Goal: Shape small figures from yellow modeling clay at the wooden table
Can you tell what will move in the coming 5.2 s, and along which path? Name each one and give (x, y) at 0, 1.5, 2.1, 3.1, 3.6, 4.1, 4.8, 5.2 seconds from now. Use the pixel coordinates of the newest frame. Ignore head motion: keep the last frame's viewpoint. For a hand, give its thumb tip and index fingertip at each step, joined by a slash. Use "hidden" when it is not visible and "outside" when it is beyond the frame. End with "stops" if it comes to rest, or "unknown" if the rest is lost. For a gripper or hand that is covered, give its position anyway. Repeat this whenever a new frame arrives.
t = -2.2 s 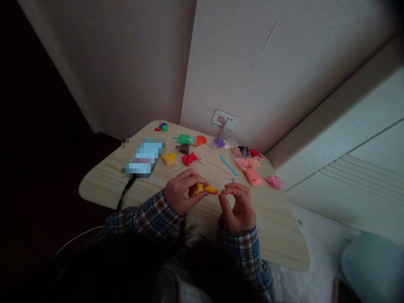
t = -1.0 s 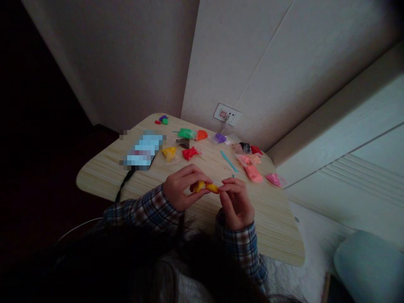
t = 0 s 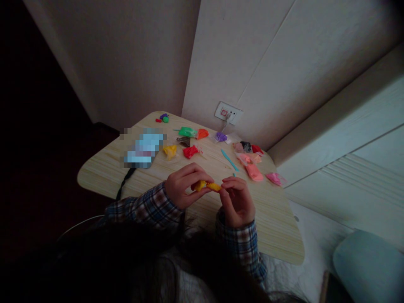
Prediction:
right hand: (222, 192)/(222, 188) (214, 191)/(213, 189) (217, 190)/(215, 189) (225, 189)/(225, 188) (222, 191)/(223, 190) (216, 192)/(218, 190) (222, 192)/(221, 188) (218, 194)/(220, 187)

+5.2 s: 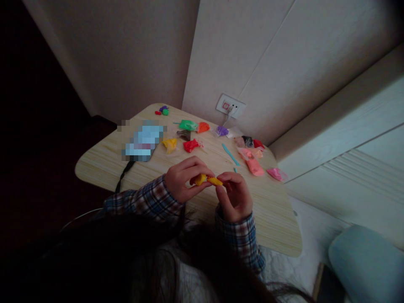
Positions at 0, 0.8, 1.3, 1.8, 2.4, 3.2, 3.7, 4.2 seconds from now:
left hand: (213, 182)/(214, 177) (213, 188)/(214, 184) (215, 191)/(214, 187) (216, 191)/(214, 184) (215, 190)/(214, 186) (214, 190)/(215, 184) (214, 188)/(215, 182) (213, 181)/(213, 174)
right hand: (218, 188)/(221, 181) (213, 187)/(213, 182) (212, 186)/(212, 185) (217, 187)/(216, 183) (213, 186)/(213, 184) (227, 184)/(223, 181) stops

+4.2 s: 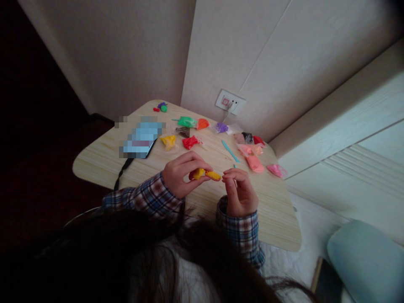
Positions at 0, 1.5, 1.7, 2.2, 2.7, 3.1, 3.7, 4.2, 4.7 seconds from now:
yellow clay piece: (199, 173) (201, 176) (201, 176) (204, 180) (205, 181) (204, 180) (202, 177) (199, 174) (198, 172)
right hand: (227, 180)/(224, 180) (221, 183)/(223, 176) (222, 183)/(222, 177) (214, 181)/(211, 179) (211, 179)/(211, 180) (215, 181)/(214, 180) (222, 180)/(219, 177) (223, 180)/(222, 180) (219, 182)/(219, 179)

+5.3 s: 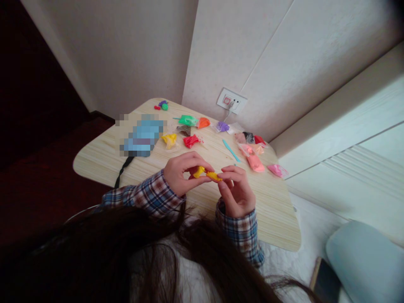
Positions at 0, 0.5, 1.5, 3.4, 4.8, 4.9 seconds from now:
right hand: (221, 182)/(219, 178) (219, 184)/(221, 174) (218, 183)/(216, 178) (229, 177)/(225, 176) stops

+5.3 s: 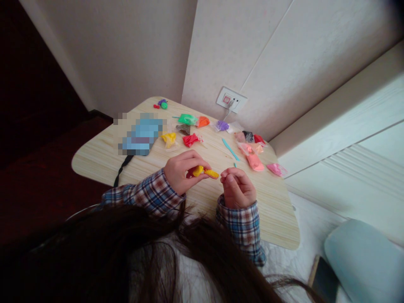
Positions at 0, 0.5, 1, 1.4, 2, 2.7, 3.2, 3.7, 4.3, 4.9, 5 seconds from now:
right hand: (227, 176)/(228, 172) (230, 176)/(229, 173) (231, 178)/(230, 172) (233, 180)/(231, 177) (241, 183)/(235, 188) (231, 179)/(227, 181) (241, 176)/(230, 188) (226, 179)/(224, 179) (214, 181)/(215, 176) (215, 182)/(220, 172) (214, 183)/(220, 171)

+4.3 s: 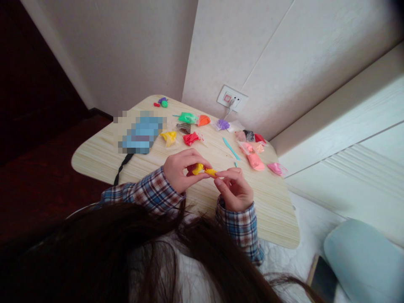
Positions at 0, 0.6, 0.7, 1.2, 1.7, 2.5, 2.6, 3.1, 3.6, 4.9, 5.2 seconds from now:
yellow clay piece: (198, 169) (199, 170) (199, 171) (198, 170) (200, 171) (199, 171) (199, 171) (196, 168) (195, 165) (192, 162) (200, 164)
yellow and peach clay figure: (211, 172) (214, 175) (214, 175) (214, 175) (213, 175) (213, 173) (213, 174) (214, 172) (213, 168) (203, 176) (203, 176)
left hand: (213, 175)/(211, 169) (212, 176)/(212, 170) (213, 177)/(212, 171) (213, 178)/(212, 170) (213, 177)/(213, 170) (212, 176)/(212, 169) (212, 176)/(212, 169) (209, 171)/(212, 163) (202, 168)/(208, 166) (201, 166)/(204, 162) (201, 166)/(210, 161)
right hand: (215, 180)/(216, 175) (215, 181)/(220, 171) (215, 182)/(220, 170) (222, 180)/(223, 171) (217, 180)/(219, 172) (217, 178)/(218, 173) (219, 178)/(218, 173) (214, 177)/(218, 171) (218, 176)/(216, 170) (212, 177)/(210, 171) (215, 177)/(212, 171)

